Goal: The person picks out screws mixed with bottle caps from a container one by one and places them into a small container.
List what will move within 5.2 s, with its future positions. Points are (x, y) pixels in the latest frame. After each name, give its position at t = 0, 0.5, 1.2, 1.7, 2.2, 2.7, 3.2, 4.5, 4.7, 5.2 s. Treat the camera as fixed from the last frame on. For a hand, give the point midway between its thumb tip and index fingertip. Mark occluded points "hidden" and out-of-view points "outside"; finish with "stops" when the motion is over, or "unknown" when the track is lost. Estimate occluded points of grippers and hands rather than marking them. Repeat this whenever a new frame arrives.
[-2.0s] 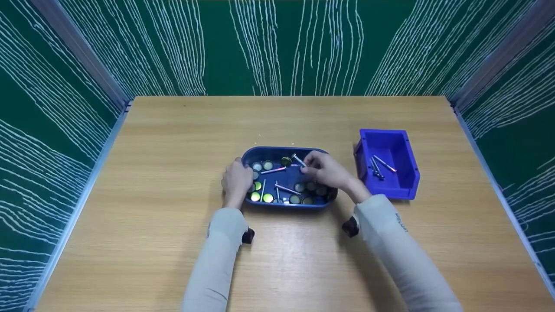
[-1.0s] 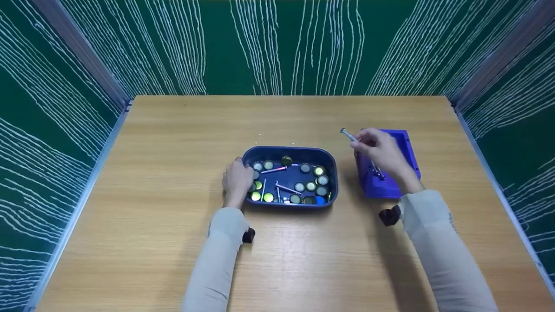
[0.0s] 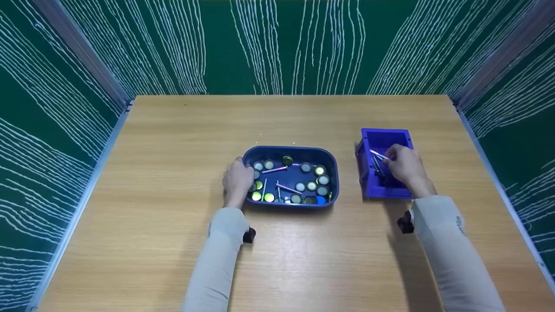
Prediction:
silver screw: (290, 189) (290, 189) (290, 189) (290, 189) (290, 189) (290, 189) (289, 190) (291, 188) (291, 184) (297, 164)
right hand: (397, 157) (398, 151) (364, 139) (335, 151) (312, 170) (300, 186) (301, 193) (305, 187) (305, 184) (313, 169)

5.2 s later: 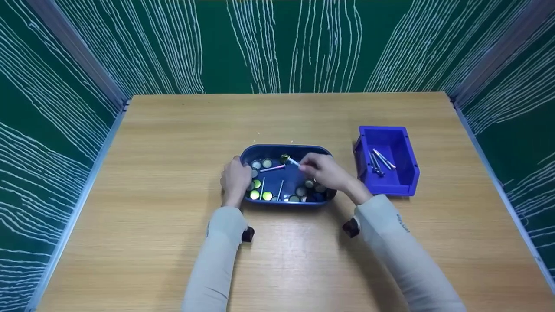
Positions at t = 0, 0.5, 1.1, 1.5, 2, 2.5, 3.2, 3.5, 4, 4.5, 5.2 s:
silver screw: (295, 162) (322, 145) (362, 145) (380, 154) (380, 168) hidden hidden hidden hidden hidden hidden
right hand: (311, 167) (336, 150) (375, 147) (394, 156) (395, 169) (394, 165) (373, 151) (348, 152) (315, 166) (294, 181) (295, 195)

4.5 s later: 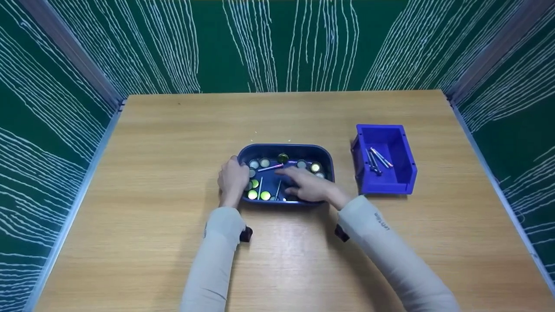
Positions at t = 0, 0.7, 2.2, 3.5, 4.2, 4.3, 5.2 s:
silver screw: (278, 190) (282, 195) (284, 179) (321, 143) (371, 131) (378, 132) (378, 163)
right hand: (291, 180) (292, 194) (295, 179) (333, 145) (380, 133) (386, 135) (393, 165)

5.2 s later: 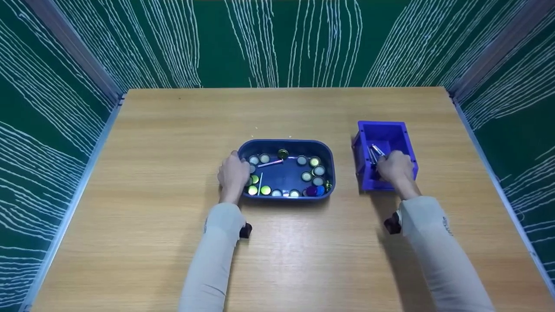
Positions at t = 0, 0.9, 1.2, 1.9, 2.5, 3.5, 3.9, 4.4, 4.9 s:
silver screw: (271, 163) (271, 163) (271, 163) (271, 163) (282, 168) (286, 174) (289, 177) (284, 163) (285, 159)
right hand: (394, 162) (390, 140) (374, 130) (294, 161) (297, 172) (306, 174) (307, 171) (301, 164) (301, 160)

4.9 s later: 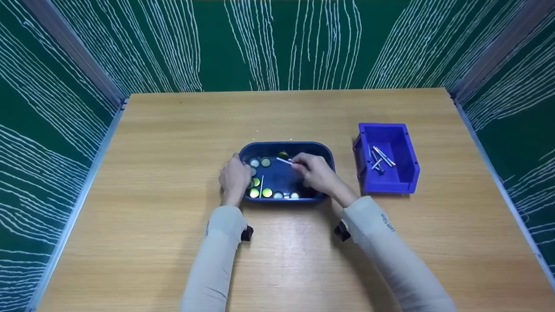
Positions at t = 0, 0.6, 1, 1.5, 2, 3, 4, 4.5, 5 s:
silver screw: (286, 162) (309, 141) (322, 132) (355, 127) (382, 145) hidden (386, 163) stops
right hand: (302, 163) (324, 145) (336, 135) (370, 132) (396, 149) (396, 147) (299, 162) (281, 182) (288, 185)

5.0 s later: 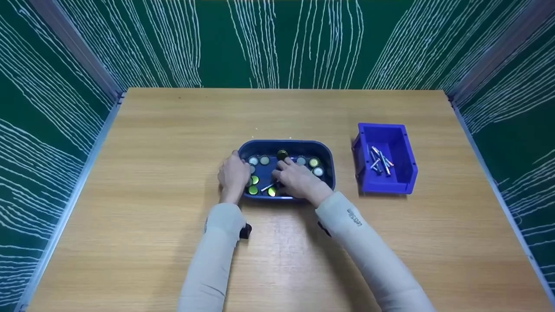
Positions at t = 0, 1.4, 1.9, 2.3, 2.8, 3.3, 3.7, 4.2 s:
silver screw: (270, 185) (279, 175) (284, 168) (286, 165) (309, 146) (346, 135) (373, 137) (381, 157)
right hand: (287, 183) (291, 175) (295, 168) (297, 164) (320, 147) (356, 136) (382, 137) (392, 155)

